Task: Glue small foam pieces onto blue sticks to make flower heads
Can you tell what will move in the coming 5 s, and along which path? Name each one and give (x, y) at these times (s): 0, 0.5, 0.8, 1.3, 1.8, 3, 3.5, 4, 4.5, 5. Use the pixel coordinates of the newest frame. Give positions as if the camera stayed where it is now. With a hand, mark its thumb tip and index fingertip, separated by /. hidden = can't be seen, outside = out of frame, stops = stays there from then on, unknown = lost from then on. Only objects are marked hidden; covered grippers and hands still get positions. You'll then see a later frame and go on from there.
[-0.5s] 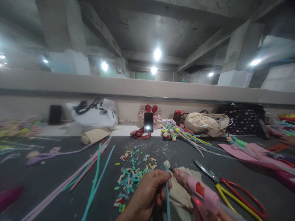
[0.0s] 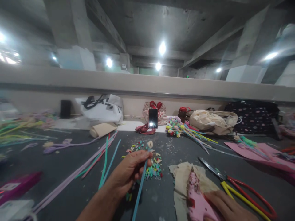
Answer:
blue stick with cream flower head: (142, 179) (133, 179) (136, 182) (133, 183) (132, 184) (135, 185) (133, 187) (136, 186) (143, 184) (143, 184)
left hand: (151, 154)/(152, 159) (142, 153)/(144, 155) (146, 155)/(148, 158) (143, 154)/(146, 157) (142, 153)/(145, 155) (146, 156)/(148, 160) (144, 155)/(146, 157) (147, 157)/(147, 161) (149, 157)/(149, 161) (150, 158)/(149, 167)

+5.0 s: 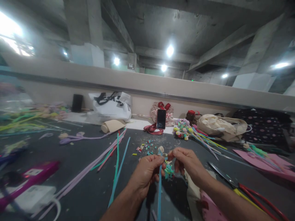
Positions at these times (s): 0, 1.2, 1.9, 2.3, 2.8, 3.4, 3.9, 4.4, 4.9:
blue stick with cream flower head: (160, 181) (162, 182) (161, 183) (156, 186) (151, 197) (149, 199) (149, 200) (156, 193) (169, 186)
small blue foam piece: (166, 157) (167, 160) (168, 160) (174, 163) (175, 172) hidden hidden (176, 169) (181, 172)
left hand: (166, 157)/(165, 166) (168, 159)/(167, 169) (168, 162)/(167, 172) (171, 167)/(170, 175) (173, 180)/(175, 187) (173, 181)/(176, 189) (173, 182)/(176, 189) (175, 172)/(176, 180) (179, 175)/(175, 183)
right hand: (173, 152)/(170, 161) (169, 157)/(167, 161) (170, 163)/(170, 166) (178, 162)/(177, 166) (182, 171)/(181, 175) (181, 171)/(181, 177) (180, 173)/(180, 178) (192, 170)/(186, 159) (185, 181)/(178, 162)

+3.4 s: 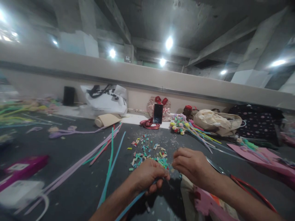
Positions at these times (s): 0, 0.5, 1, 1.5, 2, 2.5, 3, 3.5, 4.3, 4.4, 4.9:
blue stick with cream flower head: (142, 192) (142, 193) (149, 186) (163, 179) (161, 182) (139, 182) (119, 180) (119, 179) (122, 179) stops
small blue foam piece: hidden hidden (170, 162) (175, 166) (173, 167) (154, 141) (144, 136) (143, 136) stops
left hand: (167, 174)/(169, 182) (167, 176)/(169, 182) (169, 166)/(170, 174) (173, 168)/(169, 176) (171, 169)/(168, 178) (157, 148)/(157, 152) (145, 143)/(142, 148) (139, 138)/(139, 144) (143, 141)/(142, 147) stops
right hand: (176, 165)/(175, 170) (174, 167)/(174, 172) (186, 163)/(181, 153) (179, 174)/(172, 156) (176, 173)/(171, 163) (170, 188)/(165, 188) (159, 175)/(154, 176) (144, 193)/(142, 194) (167, 161)/(164, 167) (165, 164)/(161, 168) (152, 164)/(155, 170)

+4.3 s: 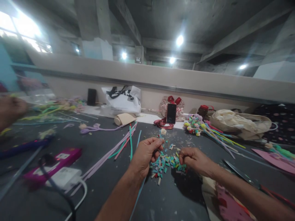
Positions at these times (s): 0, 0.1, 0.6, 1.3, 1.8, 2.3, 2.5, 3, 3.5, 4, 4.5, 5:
blue stick with cream flower head: (146, 175) (146, 174) (146, 174) (145, 175) (145, 176) (157, 172) (159, 171) (160, 171) stops
small blue foam piece: (161, 134) (161, 134) (161, 134) (159, 133) (159, 133) (168, 141) (170, 143) (168, 143) (170, 143) (170, 143) (171, 144) (172, 145)
small blue foam piece: hidden hidden hidden hidden (170, 157) (176, 151) (176, 152) (175, 152) (177, 151) stops
left hand: (163, 140)/(162, 146) (163, 139)/(162, 146) (164, 140)/(163, 146) (163, 139)/(162, 148) (163, 140)/(162, 146) (172, 147)/(169, 153) (174, 148)/(172, 154) (173, 149)/(171, 157) (174, 149)/(172, 158) (173, 149)/(172, 157) (175, 150)/(173, 157) (178, 153)/(175, 158)
right hand: (187, 162)/(183, 167) (185, 164)/(181, 168) (171, 163)/(174, 169) (166, 163)/(166, 167) (172, 160)/(171, 162) (178, 154)/(179, 156) (176, 155)/(179, 159) (177, 156)/(179, 157) (180, 153)/(178, 152) (179, 150)/(178, 152) (178, 154)/(175, 152) (176, 155)/(176, 150)

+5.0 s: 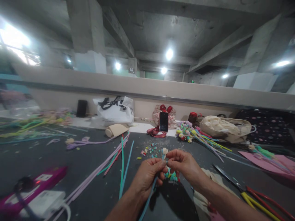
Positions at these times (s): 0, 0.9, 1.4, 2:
blue stick with cream flower head: (154, 184) (154, 183) (155, 185) (160, 190)
small blue foam piece: (163, 155) (162, 154) (165, 157) (170, 160)
small blue foam piece: (166, 159) (166, 159) (166, 158) (172, 163)
left hand: (168, 162)/(166, 168) (166, 158)/(165, 167) (167, 160)/(166, 168) (175, 166)/(173, 175)
right hand: (167, 164)/(167, 159) (167, 159)/(166, 163) (168, 161)/(169, 167) (230, 194)/(227, 196)

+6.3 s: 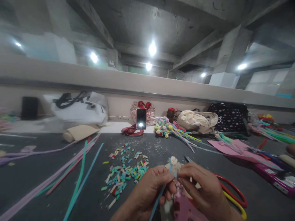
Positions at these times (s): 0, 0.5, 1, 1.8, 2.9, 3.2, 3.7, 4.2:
blue stick with cream flower head: (162, 190) (163, 191) (169, 198) (168, 200) (166, 193) (160, 187) (143, 179) (147, 188)
small blue foam piece: (171, 166) (171, 167) (179, 175) (179, 181) (176, 172) (170, 161) (150, 151) (157, 161)
left hand: (175, 173)/(174, 187) (176, 175)/(176, 191) (179, 187)/(177, 201) (178, 192)/(179, 204) (176, 181)/(175, 192) (171, 170)/(173, 178) (153, 158)/(153, 162) (155, 169)/(158, 174)
right hand: (182, 180)/(179, 181) (182, 178)/(181, 185) (191, 174)/(191, 179) (185, 178)/(186, 184) (201, 173)/(191, 165) (200, 183)/(190, 174) (195, 199)/(190, 209) (197, 211)/outside

